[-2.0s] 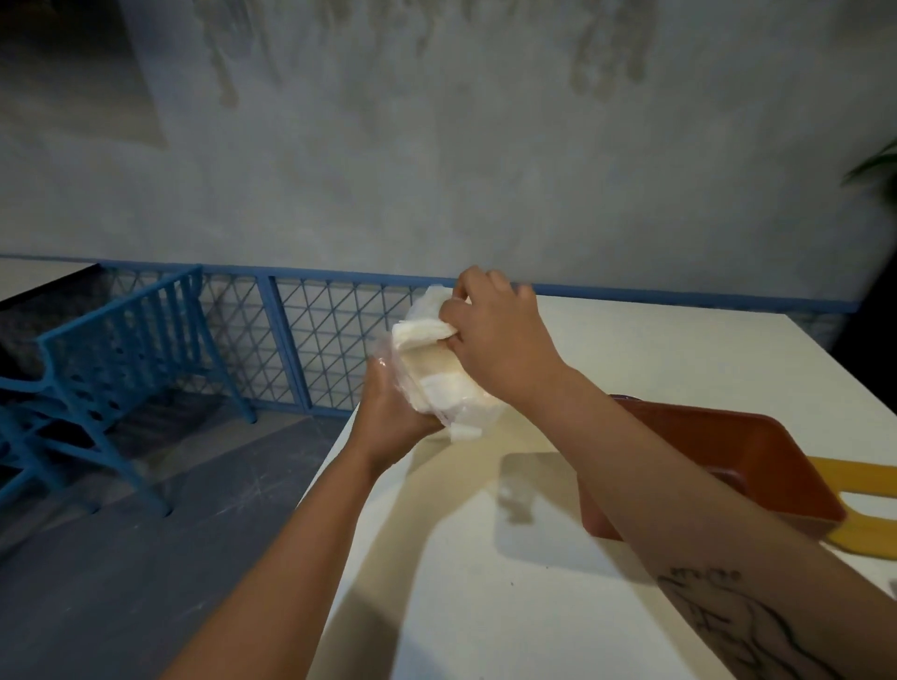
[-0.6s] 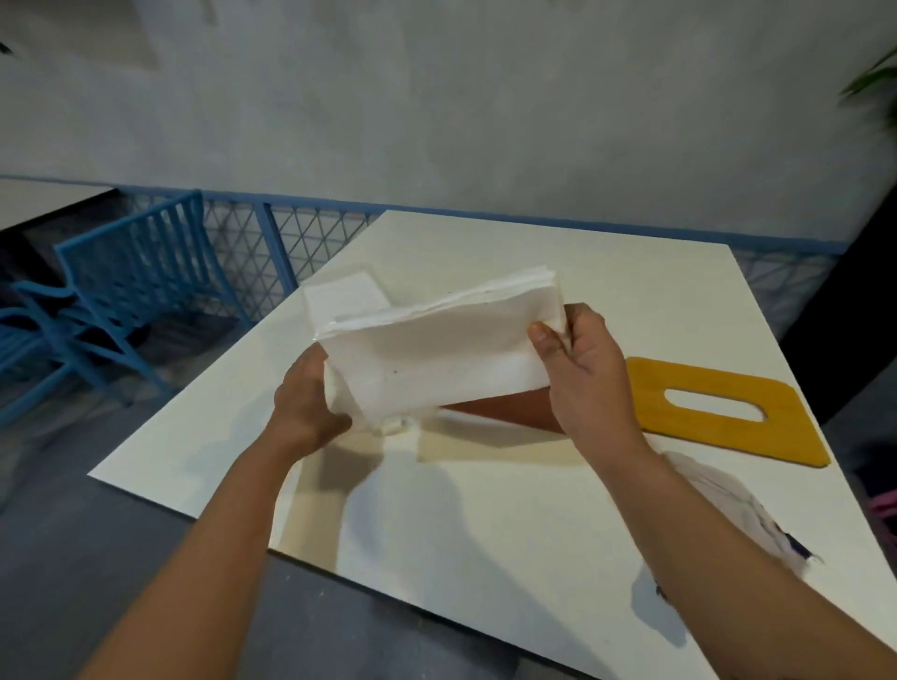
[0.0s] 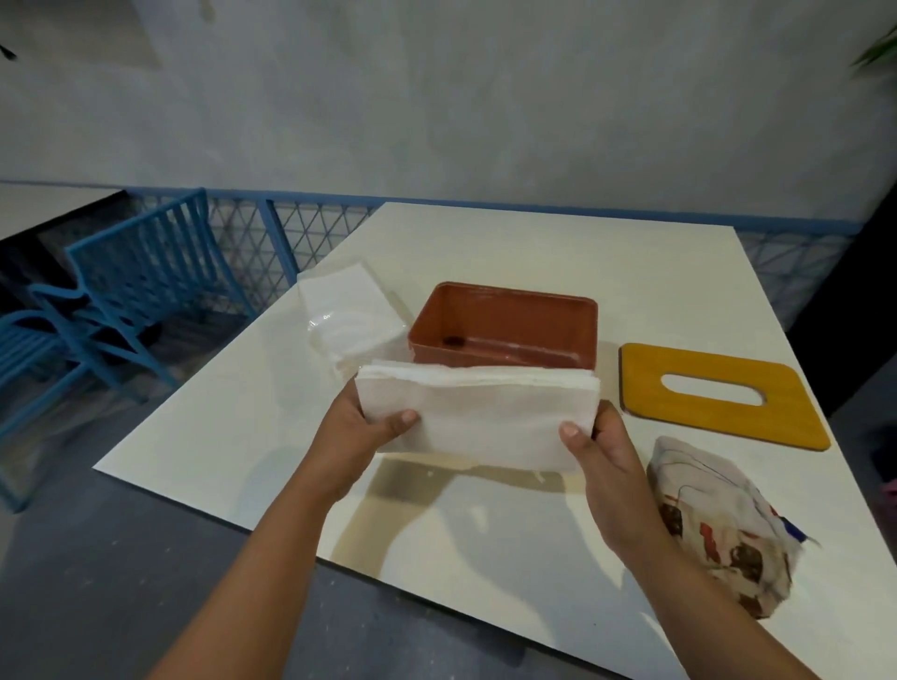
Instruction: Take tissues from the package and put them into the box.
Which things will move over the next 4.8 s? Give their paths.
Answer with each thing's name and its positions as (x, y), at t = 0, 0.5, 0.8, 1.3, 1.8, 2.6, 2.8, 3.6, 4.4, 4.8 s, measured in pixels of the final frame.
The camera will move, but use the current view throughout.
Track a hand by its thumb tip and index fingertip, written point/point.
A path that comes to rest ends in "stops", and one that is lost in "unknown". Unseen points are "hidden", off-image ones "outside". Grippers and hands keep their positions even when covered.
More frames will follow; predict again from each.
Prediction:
clear plastic tissue package: (353, 320) (353, 320) (353, 320) (353, 320) (353, 320) (353, 320) (353, 320) (353, 320) (328, 310) (315, 302)
stack of white tissues: (479, 415) (482, 446) (485, 436) (495, 423) (514, 289) (507, 351) (507, 351) (525, 349) stops
left hand: (418, 412)/(399, 370) (402, 443)/(409, 399) (406, 430)/(415, 386) (418, 417)/(415, 373) (445, 274)/(418, 225) (455, 343)/(466, 333) (455, 323)/(464, 323) (358, 314)/(362, 297) (311, 330)/(317, 334) (306, 306)/(315, 324)
right hand: (555, 420)/(555, 395) (556, 460)/(559, 422) (553, 451)/(562, 403) (559, 436)/(573, 391) (584, 295)/(625, 253) (556, 342)/(549, 353) (556, 328)/(550, 323) (451, 324)/(441, 327) (358, 366)/(346, 371) (330, 374)/(310, 360)

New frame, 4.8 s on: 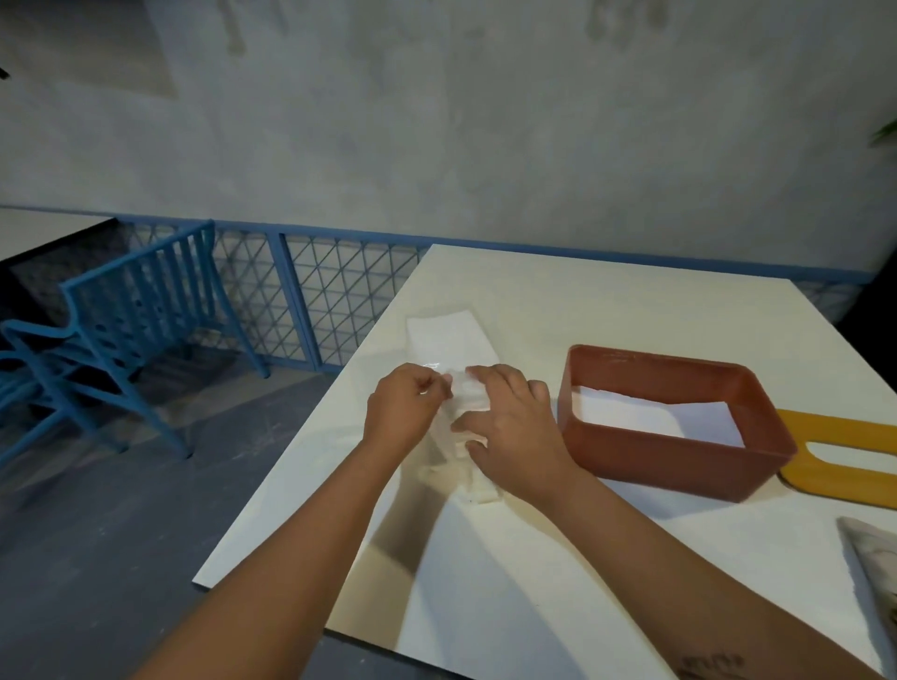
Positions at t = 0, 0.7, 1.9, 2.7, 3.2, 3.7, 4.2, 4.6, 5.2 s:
stack of white tissues: hidden hidden (456, 421) (628, 449) (686, 517) (676, 517) (686, 507) (714, 382) (666, 413)
left hand: (441, 375)/(447, 393) (430, 382)/(435, 394) (447, 431)/(448, 384) (589, 466)/(567, 447) (612, 489)/(592, 452) (625, 514)/(586, 470) (630, 502)/(595, 452) (641, 374)/(604, 312) (602, 391)/(605, 387)
right hand: (476, 454)/(456, 439) (464, 434)/(463, 416) (487, 433)/(475, 424) (712, 449)/(705, 436) (780, 516)/(783, 482) (749, 537)/(771, 486) (762, 531)/(788, 489) (805, 402)/(865, 346) (752, 399)/(742, 413)

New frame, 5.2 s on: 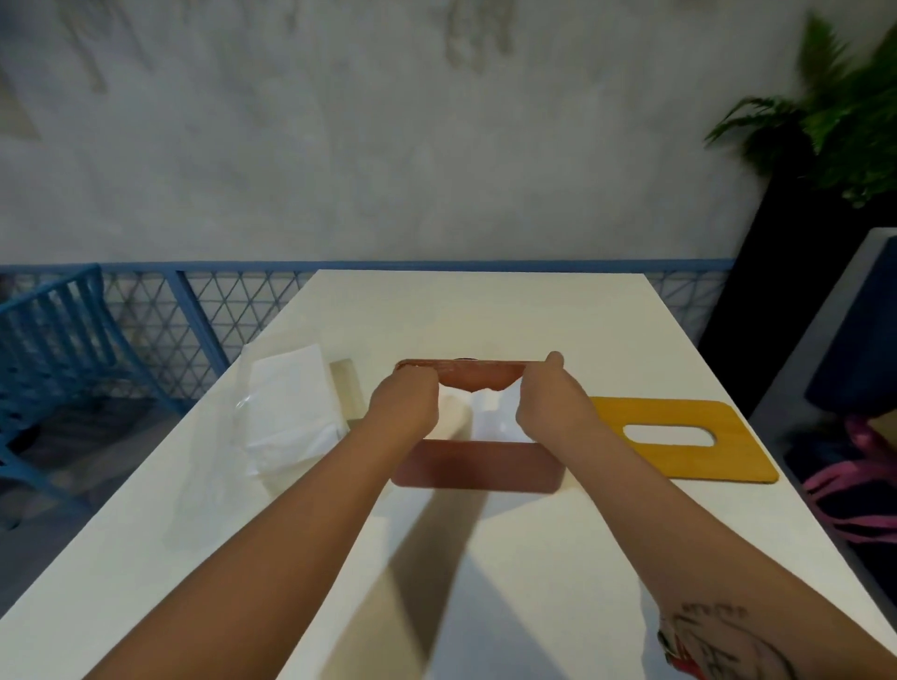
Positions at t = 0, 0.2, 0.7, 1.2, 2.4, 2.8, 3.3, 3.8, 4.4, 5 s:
clear plastic tissue package: (292, 411) (292, 411) (292, 411) (292, 411) (292, 411) (281, 409) (284, 403) (276, 409) (272, 411) (285, 427)
stack of white tissues: hidden hidden hidden hidden hidden hidden hidden (252, 463) (239, 468) (357, 455)
left hand: (416, 403)/(425, 398) (416, 414)/(419, 410) (439, 432)/(437, 419) (452, 420)/(431, 435) (249, 496)/(245, 438) (234, 480)/(253, 416) (236, 470)/(254, 415) (249, 475)/(256, 418) (244, 454)/(260, 430) (306, 481)/(283, 464)
right hand: (541, 394)/(533, 408) (532, 402)/(527, 392) (510, 419)/(510, 421) (506, 430)/(524, 430) (281, 471)/(259, 441) (280, 459)/(276, 436) (287, 457)/(275, 450) (274, 475)/(266, 462) (268, 484)/(254, 471) (404, 444)/(408, 433)

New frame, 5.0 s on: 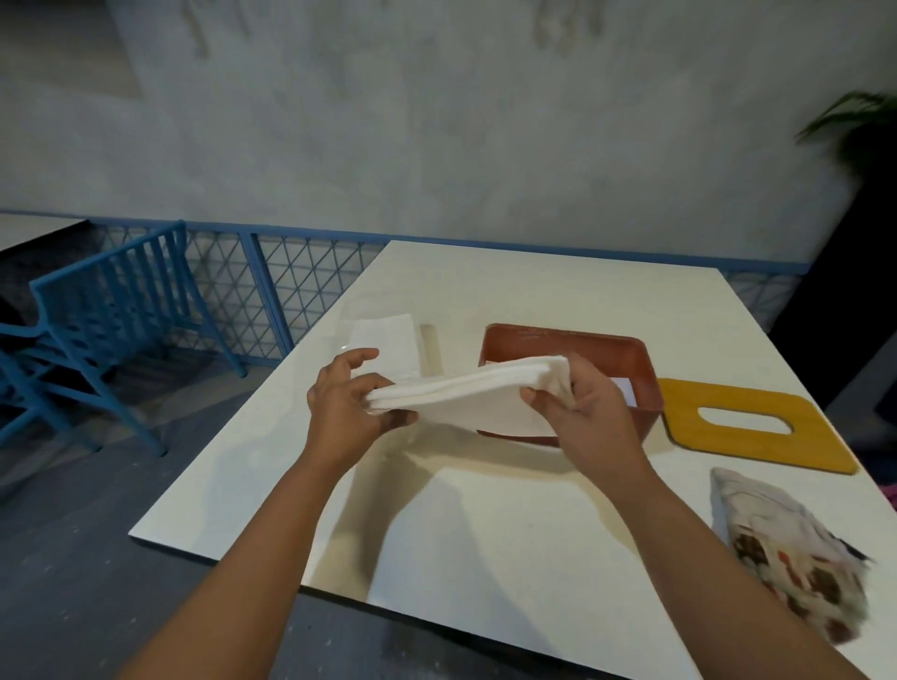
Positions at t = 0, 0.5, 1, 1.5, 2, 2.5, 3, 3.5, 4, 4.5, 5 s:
stack of white tissues: (471, 394) (557, 472) (568, 488) (566, 476) (562, 467) (563, 462) (571, 467) (573, 464) (570, 457) (601, 309) (576, 361)
left hand: (415, 415)/(401, 396) (509, 464)/(473, 427) (531, 502)/(489, 441) (530, 477)/(485, 442) (531, 477)/(489, 430) (512, 472)/(490, 428) (521, 476)/(499, 433) (530, 480)/(502, 424) (517, 472)/(502, 429) (528, 294)/(499, 253) (517, 343)/(514, 293)
right hand: (521, 386)/(527, 376) (628, 461)/(627, 417) (621, 516)/(634, 453) (617, 495)/(639, 443) (616, 480)/(627, 425) (624, 476)/(638, 428) (629, 485)/(639, 441) (633, 495)/(645, 438) (622, 480)/(636, 436) (677, 318)/(703, 286) (632, 357)/(648, 326)

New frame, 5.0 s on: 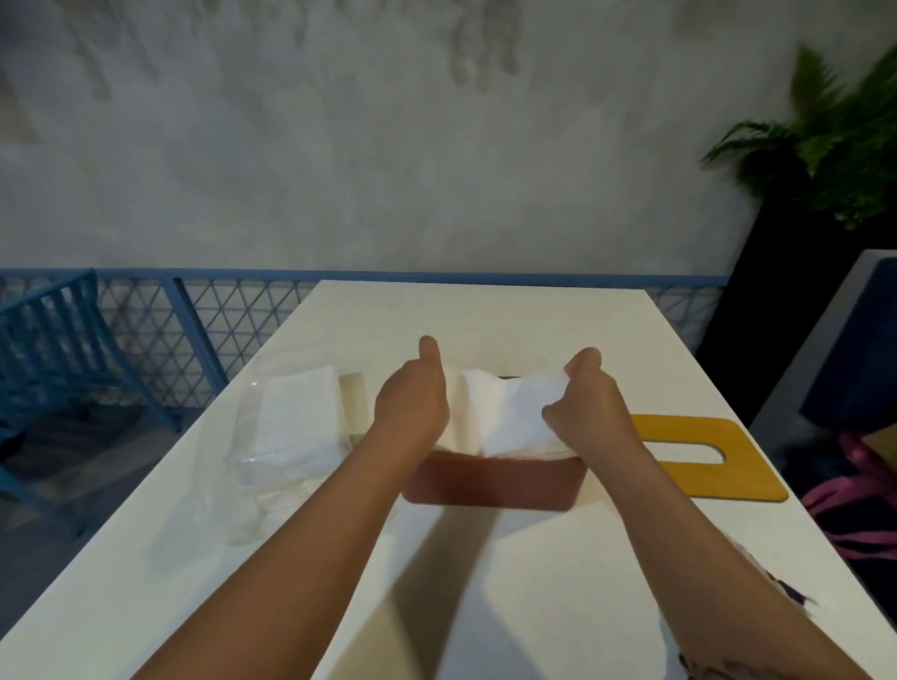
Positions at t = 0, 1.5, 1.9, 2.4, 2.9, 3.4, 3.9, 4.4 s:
clear plastic tissue package: (292, 428) (292, 428) (292, 428) (292, 428) (292, 428) (285, 427) (279, 420) (276, 417)
stack of white tissues: (502, 414) (490, 433) stops
left hand: (438, 399)/(431, 344) (453, 451)/(455, 429) (448, 414)/(453, 397) (282, 459)/(300, 446) (232, 532)/(244, 510) (234, 500)/(253, 432) (214, 498)/(247, 434) (233, 483)/(243, 446)
right hand: (557, 405)/(570, 371) (529, 447)/(516, 429) (532, 444)/(513, 418) (401, 439)/(392, 440) (296, 509)/(277, 492) (272, 484)/(278, 458) (315, 499)/(293, 485) (239, 481)/(253, 476)

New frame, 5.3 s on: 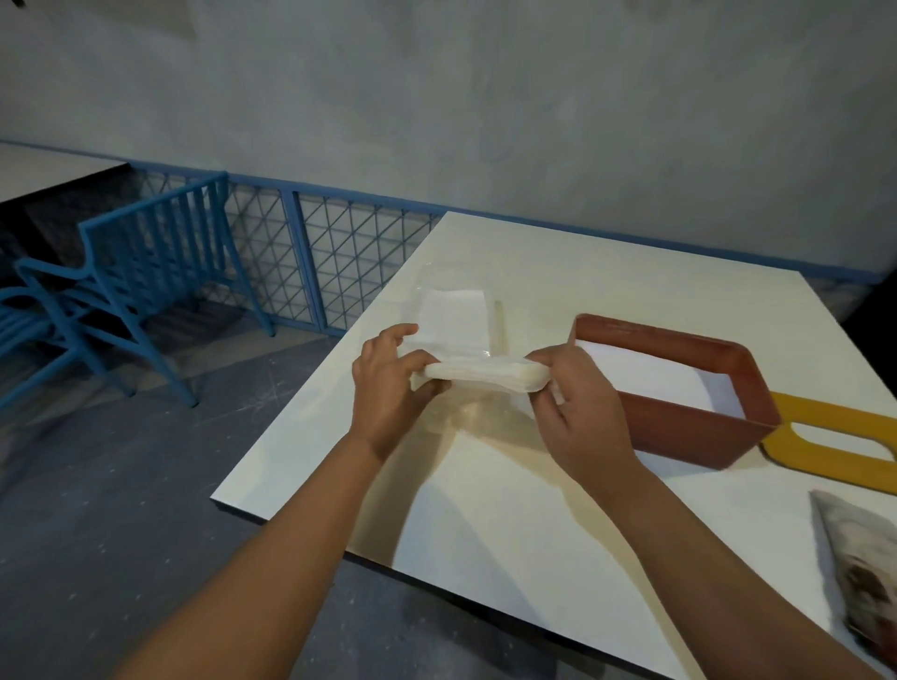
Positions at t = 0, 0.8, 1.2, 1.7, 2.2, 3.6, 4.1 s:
stack of white tissues: (484, 373) (666, 473) (659, 471) (655, 471) (670, 467) (665, 377) (660, 378)
left hand: (446, 378)/(440, 369) (586, 432)/(582, 421) (608, 461)/(583, 426) (600, 461)/(579, 427) (607, 460)/(587, 429) (591, 343)/(589, 337) (644, 396)/(619, 378)
right hand: (541, 380)/(524, 366) (734, 489)/(753, 454) (714, 504)/(725, 450) (716, 516)/(721, 454) (731, 491)/(751, 460) (738, 378)/(730, 358) (690, 405)/(683, 373)

